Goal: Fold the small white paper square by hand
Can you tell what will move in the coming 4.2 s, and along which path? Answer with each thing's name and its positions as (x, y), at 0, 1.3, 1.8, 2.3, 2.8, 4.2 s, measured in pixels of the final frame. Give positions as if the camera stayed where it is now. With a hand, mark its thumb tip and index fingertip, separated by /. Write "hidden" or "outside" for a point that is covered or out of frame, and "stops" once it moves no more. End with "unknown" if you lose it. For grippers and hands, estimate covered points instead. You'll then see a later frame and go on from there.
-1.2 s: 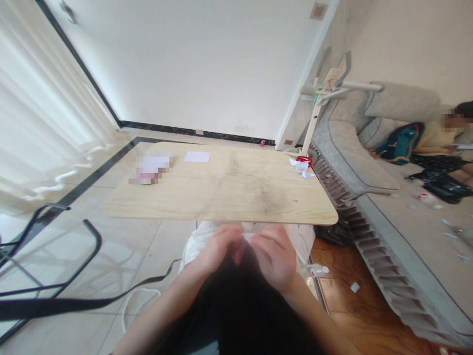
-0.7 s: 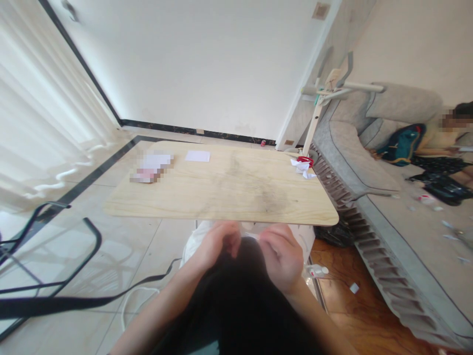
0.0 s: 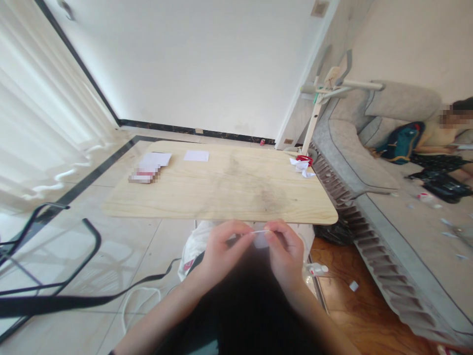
small white paper square: (260, 239) (257, 244) (252, 237) (252, 243) (253, 248) (255, 240)
left hand: (254, 234)/(254, 238) (252, 232)/(254, 239) (248, 233)/(252, 236) (250, 234)/(251, 236) (251, 234)/(251, 244) (254, 238)/(247, 259)
right hand: (267, 232)/(267, 232) (257, 232)/(257, 234) (258, 233)/(254, 237) (258, 231)/(258, 237) (259, 236)/(260, 242) (262, 229)/(264, 246)

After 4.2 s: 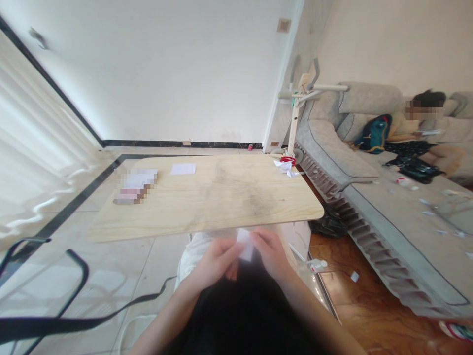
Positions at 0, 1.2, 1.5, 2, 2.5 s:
small white paper square: (245, 245) (248, 245) (251, 255) (236, 242) (234, 242)
left hand: (244, 243)/(239, 265) (245, 238)/(238, 257) (248, 242)/(241, 259) (234, 229)/(229, 247) (231, 228)/(228, 246)
right hand: (250, 233)/(254, 249) (253, 237)/(258, 249) (250, 242)/(256, 255) (240, 231)/(246, 248) (238, 231)/(242, 251)

